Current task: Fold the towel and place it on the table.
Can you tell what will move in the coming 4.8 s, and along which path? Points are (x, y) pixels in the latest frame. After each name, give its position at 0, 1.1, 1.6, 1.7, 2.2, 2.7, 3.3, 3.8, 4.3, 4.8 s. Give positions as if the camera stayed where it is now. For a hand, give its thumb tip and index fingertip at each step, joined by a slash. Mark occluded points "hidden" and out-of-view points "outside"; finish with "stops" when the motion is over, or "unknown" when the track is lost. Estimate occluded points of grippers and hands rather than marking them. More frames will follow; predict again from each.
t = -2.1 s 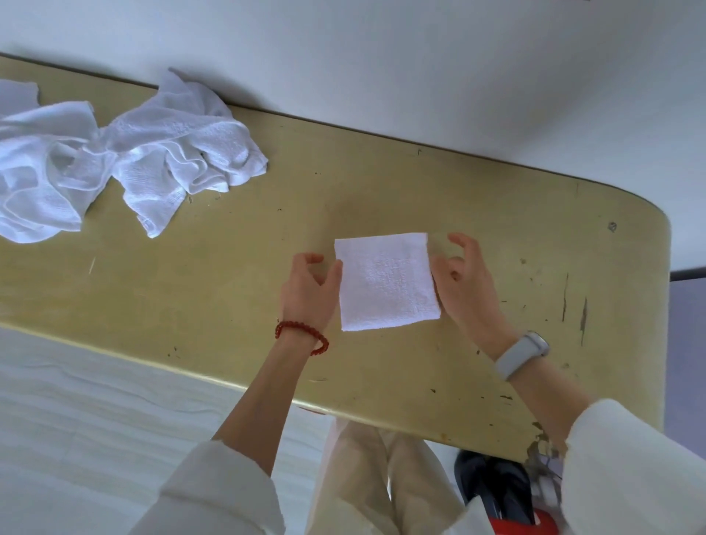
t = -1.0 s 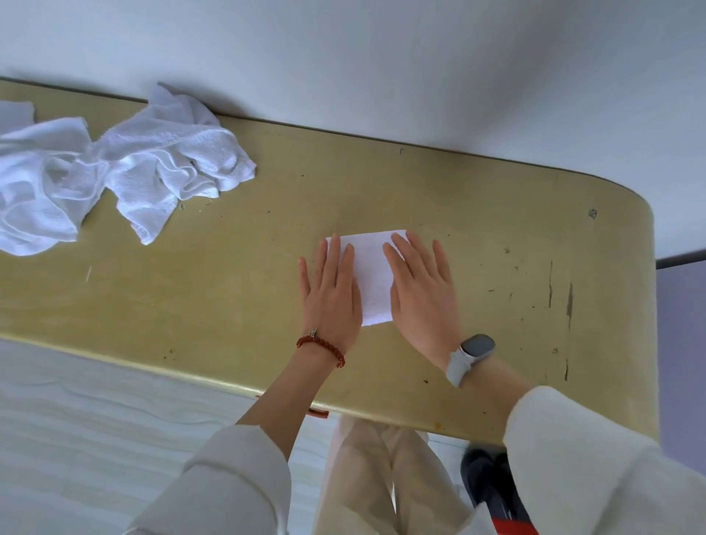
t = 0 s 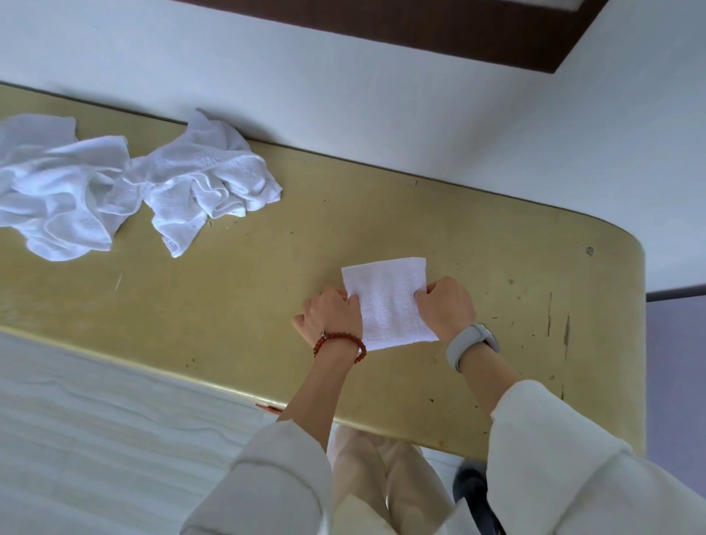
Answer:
white towel: (388, 302) outside hidden hidden hidden hidden hidden outside outside outside
left hand: (347, 292)/(342, 290) outside unknown
right hand: (423, 291)/(426, 303) outside unknown

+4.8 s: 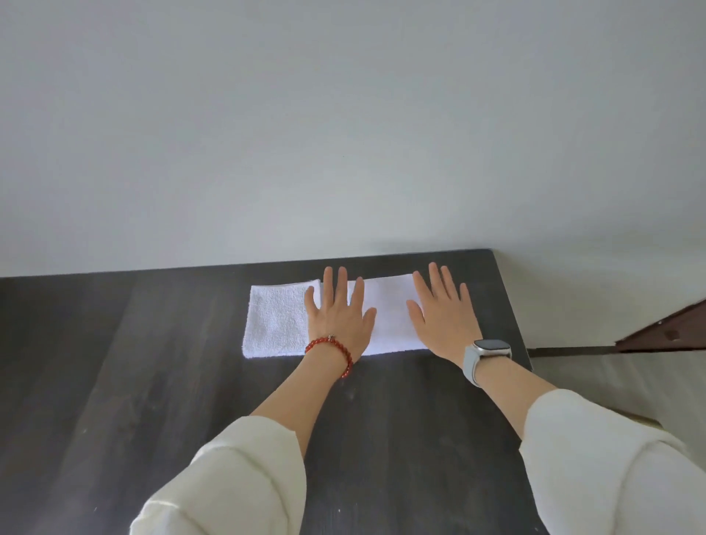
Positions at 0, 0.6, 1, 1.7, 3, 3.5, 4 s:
white towel: (387, 314) outside hidden hidden hidden hidden hidden

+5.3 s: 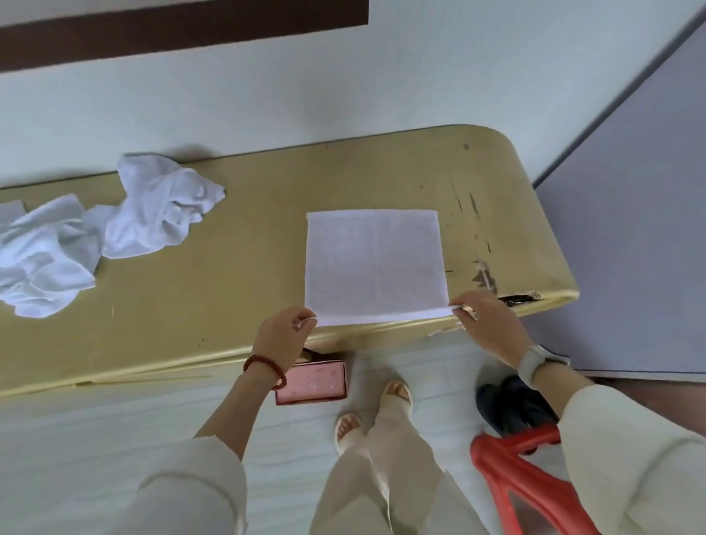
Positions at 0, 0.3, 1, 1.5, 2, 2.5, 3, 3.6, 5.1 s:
white towel with red logo: (375, 266) (384, 239) (383, 211) (372, 208) (370, 205) (376, 201) (345, 202) (342, 205) (343, 184)
left hand: (312, 318)/(313, 319) (311, 253)/(313, 254) (307, 213)/(309, 212) (351, 215)/(348, 218) (345, 209)/(348, 212) (364, 226)/(356, 218) (325, 225)/(324, 207) (368, 282)/(356, 260) (344, 244)/(335, 246)
right hand: (459, 306)/(452, 304) (460, 249)/(450, 245) (435, 209)/(433, 209) (390, 211)/(388, 216) (391, 199)/(388, 209) (398, 222)/(390, 214) (387, 244)/(376, 235) (401, 249)/(405, 254) (393, 220)/(384, 218)

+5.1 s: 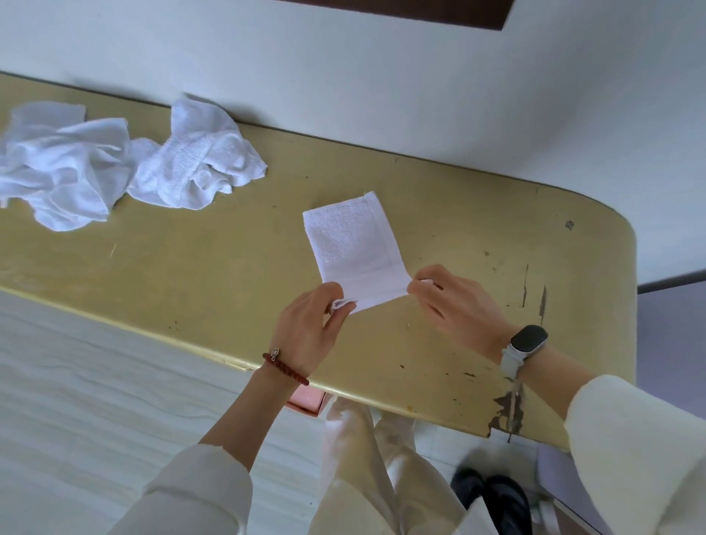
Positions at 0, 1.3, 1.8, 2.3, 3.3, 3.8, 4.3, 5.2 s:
white towel with red logo: (355, 252) (350, 258) (341, 256) (346, 254) (356, 256) (204, 274) hidden hidden
left hand: (350, 300)/(338, 298) (318, 244)/(319, 251) (309, 243)/(308, 252) (335, 266)/(332, 241) (322, 259)/(325, 265) (215, 285)/(193, 278) outside unknown
right hand: (425, 292)/(414, 286) (383, 219)/(378, 211) (369, 216)/(372, 215) (368, 256)/(360, 234) (392, 243)/(397, 251) (282, 244)/(282, 240) outside unknown

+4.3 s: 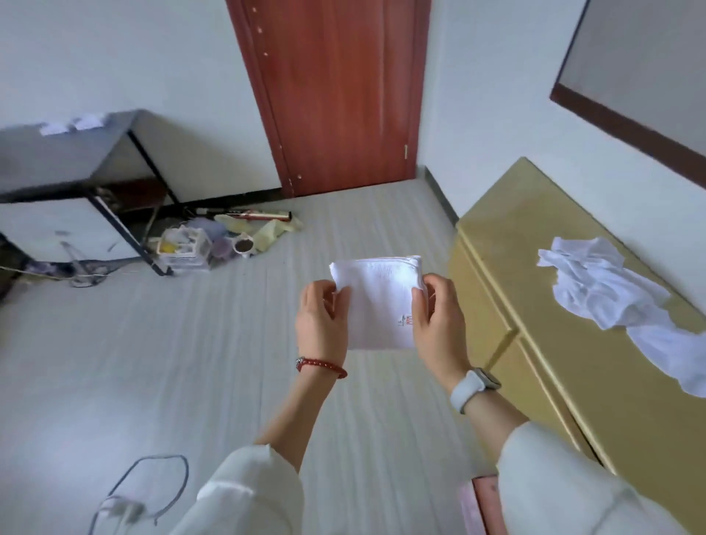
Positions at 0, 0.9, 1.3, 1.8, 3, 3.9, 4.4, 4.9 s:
white towel with red logo: (378, 303) outside outside outside (25, 105) (17, 97) outside hidden
left hand: (341, 290)/(336, 295) outside outside outside (39, 120)/(43, 124) (37, 112)/(40, 108) (65, 79)/(76, 80) (118, 104)/(132, 106)
right hand: (417, 289)/(419, 283) (13, 123)/(14, 123) outside (1, 114)/(2, 114) (64, 117)/(67, 120) (48, 109)/(53, 107) (88, 86)/(91, 89) (108, 126)/(124, 127)

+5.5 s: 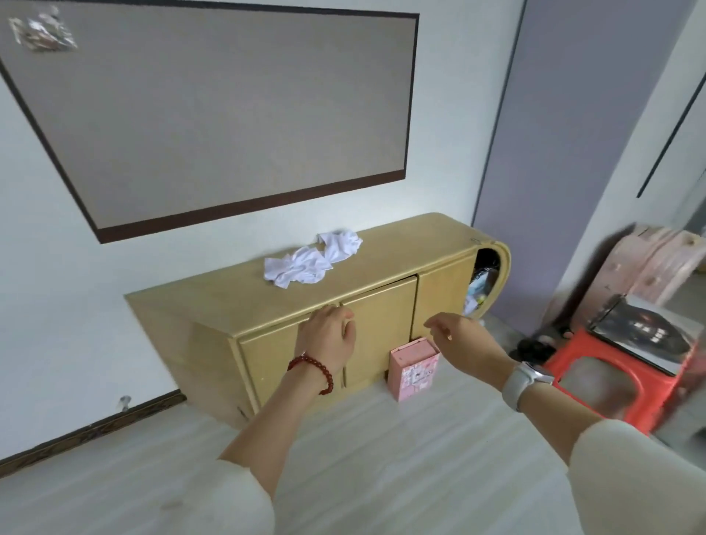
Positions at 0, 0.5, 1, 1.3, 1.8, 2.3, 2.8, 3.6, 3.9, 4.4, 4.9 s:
white towel: (303, 266) (303, 266) (303, 266) (314, 260) (345, 222) (409, 206) (417, 188) (429, 248) stops
left hand: (348, 321)/(351, 312) (344, 267)/(345, 265) (313, 267)/(318, 259) (316, 251)/(317, 248) (341, 196)/(338, 203) (392, 191)/(389, 194) (400, 177)/(401, 178) (412, 244)/(411, 245) (400, 236)/(401, 237) stops
right hand: (436, 325)/(424, 324) (392, 264)/(386, 268) (353, 259)/(348, 262) (339, 250)/(334, 242) (359, 196)/(353, 195) (429, 178)/(425, 181) (445, 160)/(443, 163) (459, 235)/(456, 237) (446, 227)/(444, 229) (439, 225)/(437, 228) (438, 227)/(436, 229)

